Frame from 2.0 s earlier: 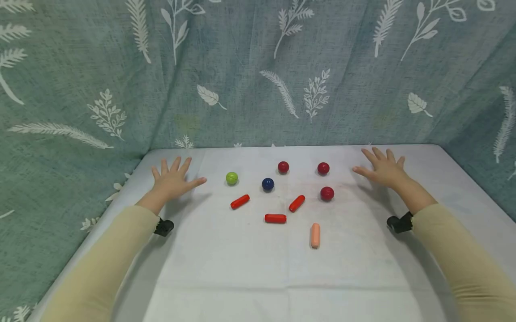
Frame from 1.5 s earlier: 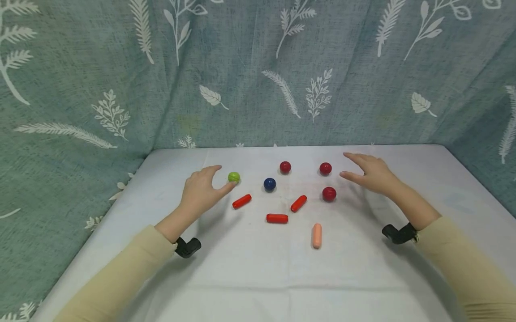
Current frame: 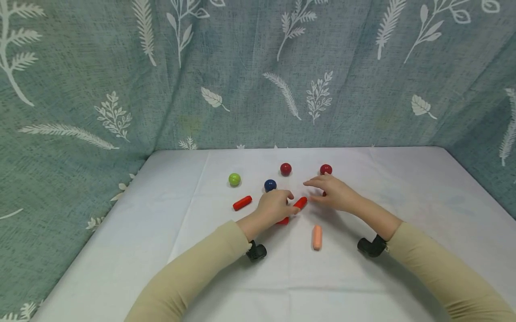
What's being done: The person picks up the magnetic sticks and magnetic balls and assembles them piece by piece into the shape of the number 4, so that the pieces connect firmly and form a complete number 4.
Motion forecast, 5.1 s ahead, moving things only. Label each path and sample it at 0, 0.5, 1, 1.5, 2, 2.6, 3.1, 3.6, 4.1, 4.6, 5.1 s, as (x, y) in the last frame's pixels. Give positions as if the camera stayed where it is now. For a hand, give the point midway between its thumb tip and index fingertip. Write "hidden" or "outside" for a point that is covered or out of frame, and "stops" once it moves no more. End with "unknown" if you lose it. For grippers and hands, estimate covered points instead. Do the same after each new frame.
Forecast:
red magnetic stick: (299, 205) (300, 205) (300, 205) (297, 205) (294, 204) (294, 204) (294, 204) (294, 204) (294, 204) (292, 202) (289, 199)
blue magnetic ball: (270, 185) (270, 185) (270, 185) (270, 185) (270, 185) (270, 186) (269, 192) (270, 195) (269, 197) stops
left hand: (286, 204) (284, 207) (284, 207) (281, 205) (276, 199) (263, 184) (263, 193) (263, 197) stops
right hand: (297, 192) (297, 195) (294, 202) (292, 207) (290, 205) (289, 206) (290, 206) (290, 205) (290, 205) (289, 204) (284, 201)

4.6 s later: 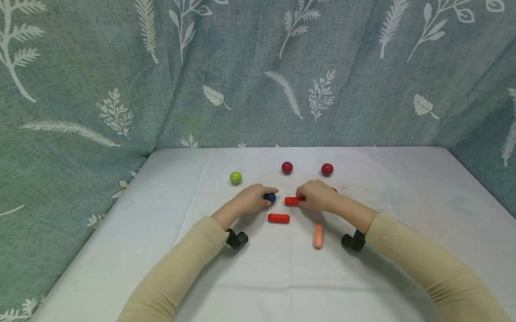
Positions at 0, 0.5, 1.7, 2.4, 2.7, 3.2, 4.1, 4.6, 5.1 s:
red magnetic stick: (293, 201) (290, 198) (283, 198) stops
red magnetic ball: hidden hidden (330, 193) (330, 193) (330, 193) (330, 194) (303, 200) stops
right hand: (290, 203) (285, 200) (277, 199) (299, 184) (316, 192) (318, 195) (292, 200) stops

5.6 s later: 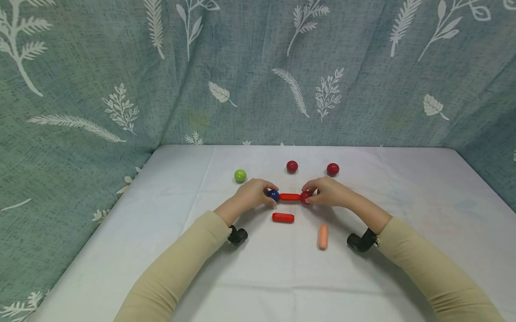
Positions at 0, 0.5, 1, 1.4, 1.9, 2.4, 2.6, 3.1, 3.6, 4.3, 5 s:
red magnetic stick: (290, 197) (289, 197) (289, 196) (287, 196) (280, 188) stops
red magnetic ball: (306, 197) (305, 194) (300, 188) (297, 186) (283, 178) (278, 176) stops
red magnetic stick: (283, 217) (283, 217) (283, 217) (283, 217) (281, 219) (282, 221) (286, 217) (296, 203) stops
right hand: (295, 197) (294, 195) (291, 188) (285, 200) (275, 220) (276, 222) (280, 217) (290, 204) (287, 203) (286, 204) (299, 200)

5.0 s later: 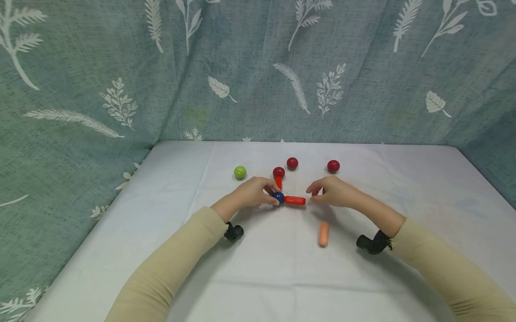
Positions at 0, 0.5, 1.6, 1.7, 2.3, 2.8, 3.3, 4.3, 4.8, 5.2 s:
red magnetic ball: (333, 166) (333, 166) (333, 166) (333, 166) (333, 166) (333, 166) (323, 184) (313, 199) stops
right hand: (299, 197) (291, 201) (293, 196) (297, 187) (321, 162) (319, 166) (311, 183) (301, 201) (301, 200) (309, 197)

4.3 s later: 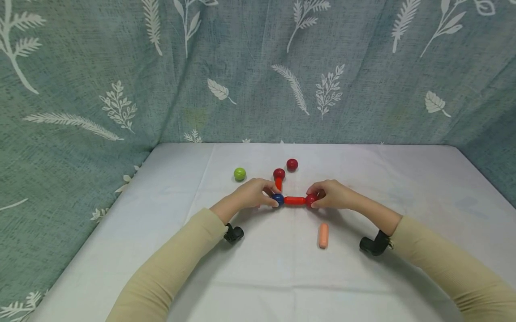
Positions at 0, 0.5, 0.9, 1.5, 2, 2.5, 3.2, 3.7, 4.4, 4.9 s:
peach magnetic stick: (323, 235) (323, 235) (323, 235) (323, 236) (323, 235) (324, 235) (332, 229) (329, 209) (321, 183) (313, 184)
right hand: (301, 202) (301, 202) (309, 198) (310, 230) (310, 230) (310, 230) (314, 223) (316, 204) (309, 178) (301, 179)

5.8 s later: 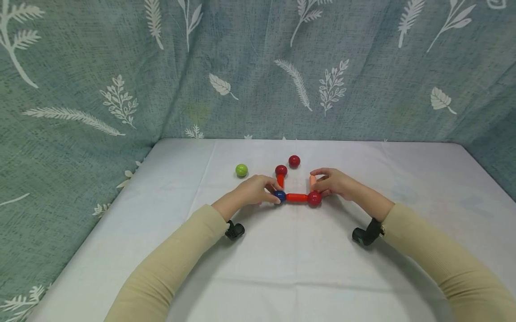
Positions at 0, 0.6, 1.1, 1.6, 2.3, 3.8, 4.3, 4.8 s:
red magnetic ball: (294, 161) (294, 161) (294, 161) (294, 161) (294, 161) (307, 168) (309, 170) (307, 172)
left hand: (271, 198) (278, 195) (296, 198) stops
right hand: (301, 181) (301, 181) (301, 181) (297, 179) (300, 169) stops

